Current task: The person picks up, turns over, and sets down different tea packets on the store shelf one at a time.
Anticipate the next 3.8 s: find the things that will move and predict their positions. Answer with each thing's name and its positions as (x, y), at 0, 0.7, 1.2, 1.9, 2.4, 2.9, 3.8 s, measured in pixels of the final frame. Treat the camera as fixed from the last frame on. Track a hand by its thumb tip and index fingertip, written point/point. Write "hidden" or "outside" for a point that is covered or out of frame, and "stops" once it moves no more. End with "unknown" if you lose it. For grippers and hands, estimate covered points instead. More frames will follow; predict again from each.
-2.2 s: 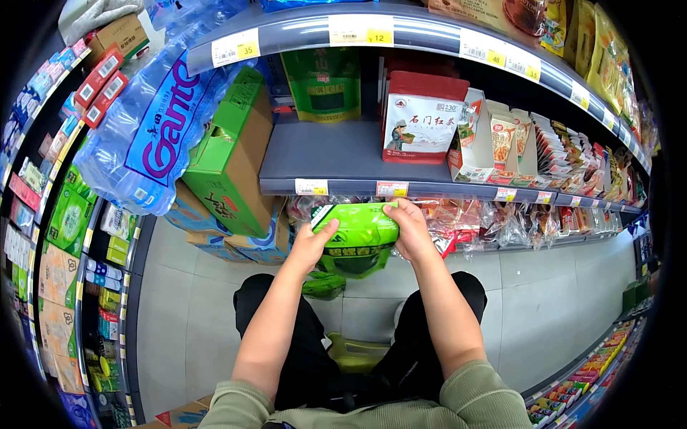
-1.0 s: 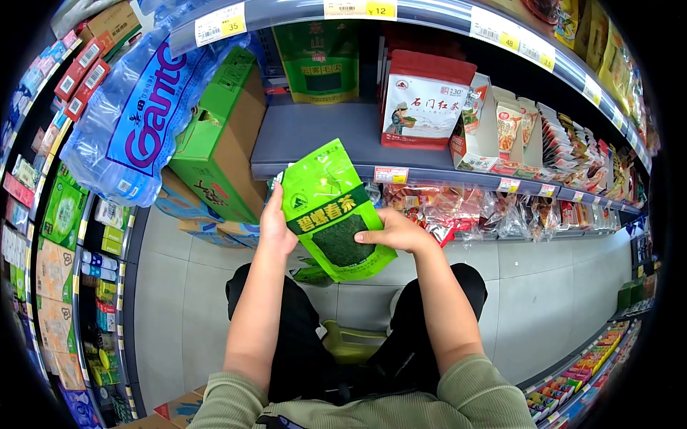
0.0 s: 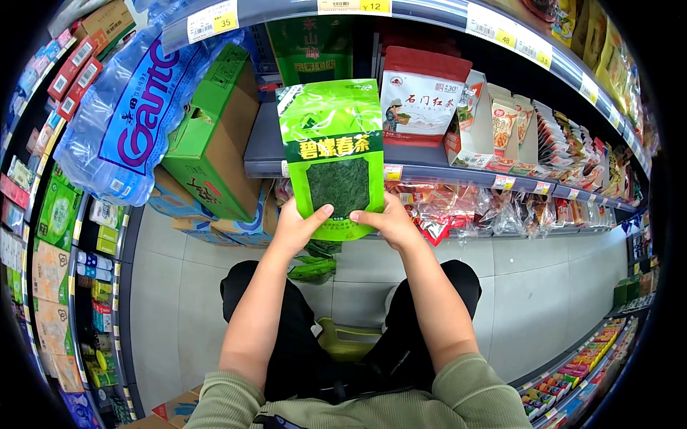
left hand: (330, 203)/(325, 189) (283, 189)/(303, 177) stops
right hand: (353, 215)/(353, 193) (387, 185)/(368, 176) (387, 183)/(371, 172) stops

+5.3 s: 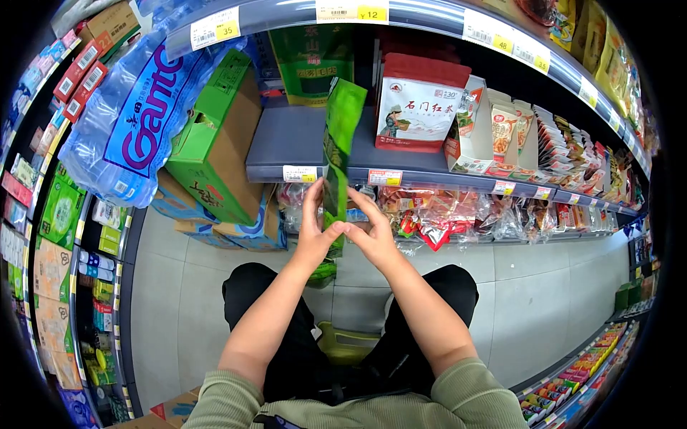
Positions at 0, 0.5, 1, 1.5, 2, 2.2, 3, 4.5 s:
light green Biluochun tea pouch: (339, 161) (309, 159) (336, 161) (340, 161) stops
left hand: (346, 220)/(320, 177) (291, 202)/(315, 183) (301, 200)/(323, 190) (310, 196)/(328, 194) (312, 195)/(326, 199) (314, 197)/(324, 198) (311, 198)/(319, 197) (316, 201)/(320, 197)
right hand: (345, 222)/(349, 186) (366, 200)/(363, 188) (374, 191)/(363, 187) (380, 191)/(368, 184) (382, 192)/(370, 185) (382, 192)/(371, 185) (381, 192)/(369, 192) (377, 193)/(367, 185)

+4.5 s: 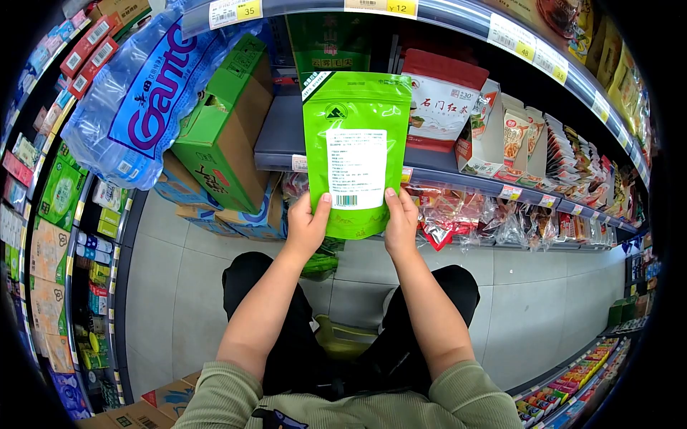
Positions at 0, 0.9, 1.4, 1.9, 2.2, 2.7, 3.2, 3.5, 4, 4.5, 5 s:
light green Biluochun tea pouch: (355, 154) (355, 155) (355, 155) (355, 155) (355, 155) (355, 155) (354, 155) (355, 154) (355, 154) (357, 153) (376, 163)
left hand: (327, 192)/(331, 188) (343, 204)/(335, 190) (341, 200)/(335, 190) (335, 196)/(334, 189) (330, 193)/(333, 189) (329, 193)/(332, 190) (327, 193)/(332, 191) (325, 193)/(332, 190) (323, 195)/(330, 191) (322, 196)/(327, 192) (333, 200)/(337, 199)

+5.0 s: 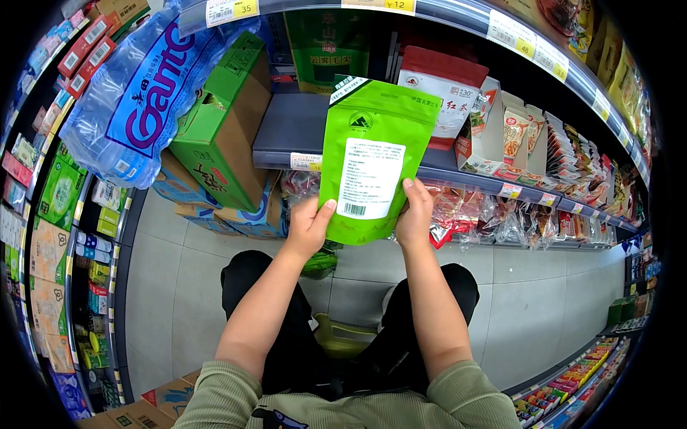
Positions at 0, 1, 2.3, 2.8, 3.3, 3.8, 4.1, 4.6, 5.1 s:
light green Biluochun tea pouch: (375, 161) (398, 191) (347, 144) (340, 143) (320, 151) (320, 146) (336, 149) (346, 144) (352, 143)
left hand: (332, 199)/(336, 198) (350, 209)/(346, 213) (319, 180)/(317, 169) (354, 205)/(333, 167) (319, 194)/(341, 182) (289, 180)/(320, 165) (298, 183)/(326, 173) (320, 182)/(332, 180) (313, 178)/(323, 176)
right hand: (406, 178)/(395, 175) (456, 165)/(444, 156) (383, 187)/(374, 183) (364, 203)/(372, 204) (342, 225)/(350, 218) (381, 187)/(380, 180) (379, 186)/(374, 186) (384, 185)/(385, 185) (380, 187)/(381, 182)

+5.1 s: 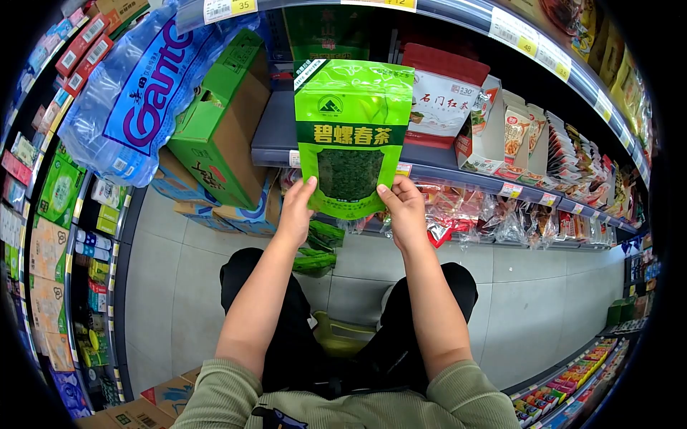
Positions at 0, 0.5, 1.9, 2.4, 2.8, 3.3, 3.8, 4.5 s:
light green Biluochun tea pouch: (351, 140) (351, 142) (351, 142) (351, 142) (351, 141) (351, 141) (349, 140) (336, 139)

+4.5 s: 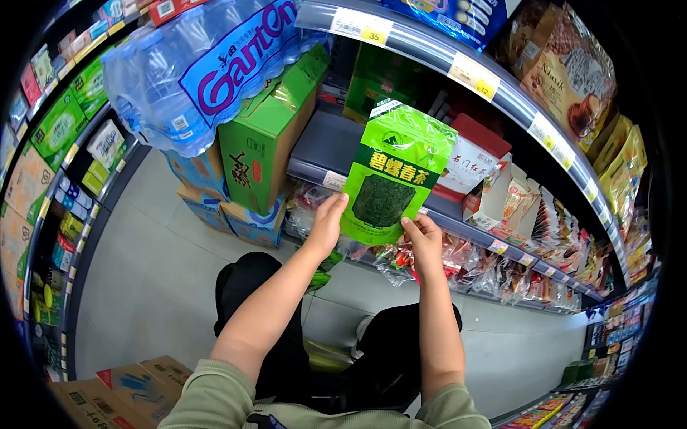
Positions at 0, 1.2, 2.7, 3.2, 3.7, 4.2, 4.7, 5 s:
light green Biluochun tea pouch: (394, 175) (401, 119) (385, 94) (381, 102) stops
dark green tea pouch with yellow stripe: hidden hidden (310, 259) (310, 259) (310, 259) (307, 261) (313, 255) (322, 247)
left hand: (344, 193)/(354, 193) (352, 190)/(338, 159) (366, 118)/(352, 99) (353, 176)/(358, 176) (312, 179)/(318, 179) (314, 174)/(320, 174) (320, 175)/(325, 176) (326, 180)/(329, 178)
right hand: (405, 216)/(403, 214) (411, 148)/(408, 152) (395, 123)/(408, 117) (342, 248)/(339, 249) (323, 279)/(318, 267) (321, 266)/(325, 263) (331, 253)/(331, 255) (346, 243)/(347, 243)

